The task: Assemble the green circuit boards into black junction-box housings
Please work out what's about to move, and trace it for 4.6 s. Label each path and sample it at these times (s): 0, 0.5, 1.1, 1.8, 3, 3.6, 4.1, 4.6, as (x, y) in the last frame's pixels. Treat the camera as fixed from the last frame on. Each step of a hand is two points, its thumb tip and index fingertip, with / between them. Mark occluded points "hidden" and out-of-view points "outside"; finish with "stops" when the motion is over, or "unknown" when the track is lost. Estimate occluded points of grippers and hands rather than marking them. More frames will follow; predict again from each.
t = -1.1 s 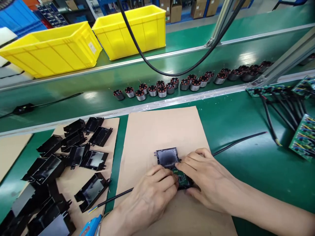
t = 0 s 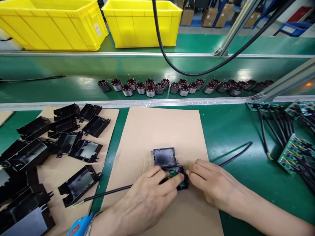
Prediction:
black junction-box housing: (177, 178) (177, 179) (179, 182) (181, 180) (177, 183) (155, 122) (161, 69) (164, 66)
green circuit board with cables: (176, 176) (175, 176) (177, 178) (178, 180) (172, 179) (151, 121) (156, 73) hidden
left hand: (169, 197)/(176, 190) (168, 196)/(177, 190) (166, 195)/(175, 190) (161, 196)/(180, 179) (161, 192)/(172, 172) (116, 121)/(118, 125) (149, 67)/(146, 63) (168, 95)/(167, 95)
right hand: (196, 177)/(193, 186) (192, 181)/(191, 187) (197, 182)/(187, 179) (195, 179)/(186, 177) (194, 179)/(187, 182) (224, 115)/(215, 115) (206, 79)/(201, 82) outside

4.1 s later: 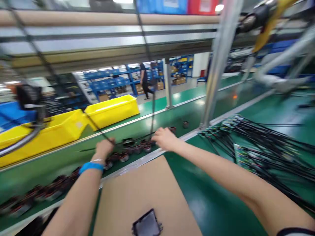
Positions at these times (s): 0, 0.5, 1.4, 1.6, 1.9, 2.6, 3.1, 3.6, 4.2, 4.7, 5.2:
black junction-box housing: (128, 142) (108, 154) (45, 193) stops
green circuit board with cables: (128, 142) hidden hidden hidden hidden (45, 194) stops
black junction-box housing: (147, 224) (147, 224) (147, 224) (147, 224) (147, 224) (147, 224) (147, 224) (147, 224) (147, 224) (147, 224) outside
panel of green circuit boards with cables: (243, 157) (246, 163) (169, 166) (148, 165) (156, 180) outside outside outside outside outside outside
left hand: (120, 144)/(117, 141) (132, 167)/(133, 164) (182, 204)/(176, 163) (197, 205)/(173, 170) outside outside outside outside outside outside outside/(137, 220)
right hand: (155, 142)/(155, 143) (259, 145)/(255, 136) (213, 178)/(209, 183) (201, 180)/(206, 189) (216, 205)/(229, 196) outside outside outside outside (156, 235)/outside (151, 229)/(145, 226)

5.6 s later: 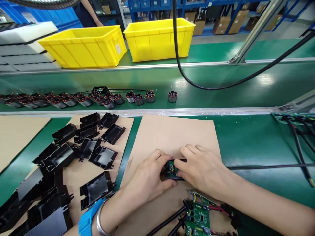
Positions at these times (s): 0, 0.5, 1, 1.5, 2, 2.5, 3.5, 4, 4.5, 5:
black junction-box housing: (173, 171) (175, 170) (178, 171) (175, 172) (174, 173) (186, 173) (178, 170) (179, 169) (183, 173) (184, 170)
green circuit board with cables: (173, 168) (173, 168) (174, 171) (171, 171) (173, 173) (186, 172) (178, 170) (178, 166) (183, 173) (184, 169)
left hand: (171, 181)/(174, 159) (162, 177)/(167, 161) (161, 163)/(163, 169) (155, 172)/(165, 171) (160, 170)/(165, 170) (172, 183)/(181, 173) (171, 182)/(180, 182) (176, 185)/(188, 167) (172, 182)/(186, 162) (175, 186)/(192, 169)
right hand: (180, 169)/(181, 169) (180, 170)/(180, 172) (180, 171)/(179, 172) (180, 176)/(179, 181) (179, 176)/(176, 176) (199, 177)/(186, 157) (200, 169)/(194, 175) (202, 167)/(195, 171) (197, 167)/(194, 166) (198, 165)/(192, 168)

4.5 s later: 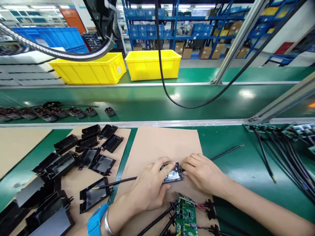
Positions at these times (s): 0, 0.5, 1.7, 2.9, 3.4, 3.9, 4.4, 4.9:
black junction-box housing: (172, 173) (174, 170) (143, 107) stops
green circuit board with cables: (172, 174) (174, 170) (143, 107) stops
black junction-box housing: (112, 143) (112, 143) (113, 142) (181, 173) (174, 169) (171, 169) stops
green circuit board with cables: hidden hidden hidden (179, 167) (171, 166) (168, 168) stops
left hand: (164, 184)/(175, 165) (167, 188)/(181, 171) (113, 150)/(113, 147) (177, 168)/(173, 166) (161, 173)/(167, 157) (163, 177)/(167, 160) (160, 173)/(165, 165) (161, 162)/(158, 173)

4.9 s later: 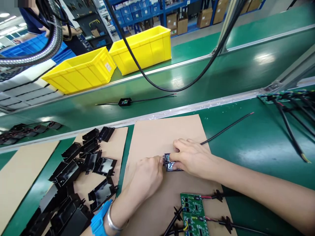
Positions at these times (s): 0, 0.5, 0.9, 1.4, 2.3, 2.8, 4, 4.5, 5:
black junction-box housing: (172, 163) (173, 162) (173, 165) (167, 167) (175, 163) (172, 165) (171, 162) (176, 160) (179, 175)
green circuit board with cables: (171, 163) (178, 164) (176, 172) (157, 173) (166, 161) (164, 165) (167, 161) (173, 159) (180, 178)
left hand: (160, 158)/(159, 169) (162, 156)/(161, 168) (161, 161)/(158, 166) (161, 166)/(165, 167) (176, 176)/(182, 175) (175, 174)/(181, 175) (173, 177)/(181, 173) (173, 176)/(187, 163) (146, 176)/(149, 175)
right hand: (173, 163)/(177, 162) (173, 163)/(174, 161) (173, 164)/(175, 163) (168, 177)/(170, 171) (188, 175)/(176, 160) (197, 155)/(192, 158) (192, 163)/(192, 166) (194, 162)/(191, 165) (211, 157)/(208, 158)

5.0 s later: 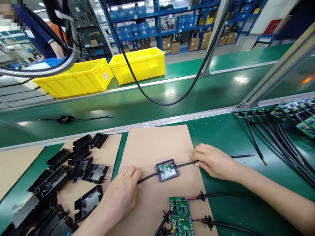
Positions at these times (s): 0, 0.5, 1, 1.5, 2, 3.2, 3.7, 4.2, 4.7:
panel of green circuit boards with cables: (181, 217) (181, 217) (180, 215) (183, 217) (166, 223) (176, 211) stops
black junction-box housing: (167, 170) (159, 108) (138, 114) stops
green circuit board with cables: (167, 170) (159, 108) (138, 114) stops
black junction-box housing: (96, 173) (96, 173) (97, 169) (147, 150) (156, 163) (159, 169) (163, 174) (160, 173) (160, 173)
green circuit board with cables: hidden hidden hidden hidden hidden (161, 181) (161, 170) (159, 173) (159, 173)
brown cardboard sheet: (161, 181) (161, 181) (161, 181) (187, 189) (172, 190) (170, 186) stops
left hand: (138, 182)/(142, 180) (143, 119)/(141, 114) (96, 174)/(101, 164) (145, 164)/(154, 157) (151, 175)/(159, 168) (163, 180)/(161, 184) (156, 186)/(156, 163) (155, 184)/(156, 164) (146, 175)/(148, 179)
right hand: (196, 162)/(195, 163) (184, 108)/(181, 107) (186, 207)/(178, 198) (189, 197)/(193, 201) (171, 201)/(172, 200) (172, 180)/(167, 181) (167, 169)/(163, 168) (164, 172)/(161, 172) (165, 171)/(162, 173)

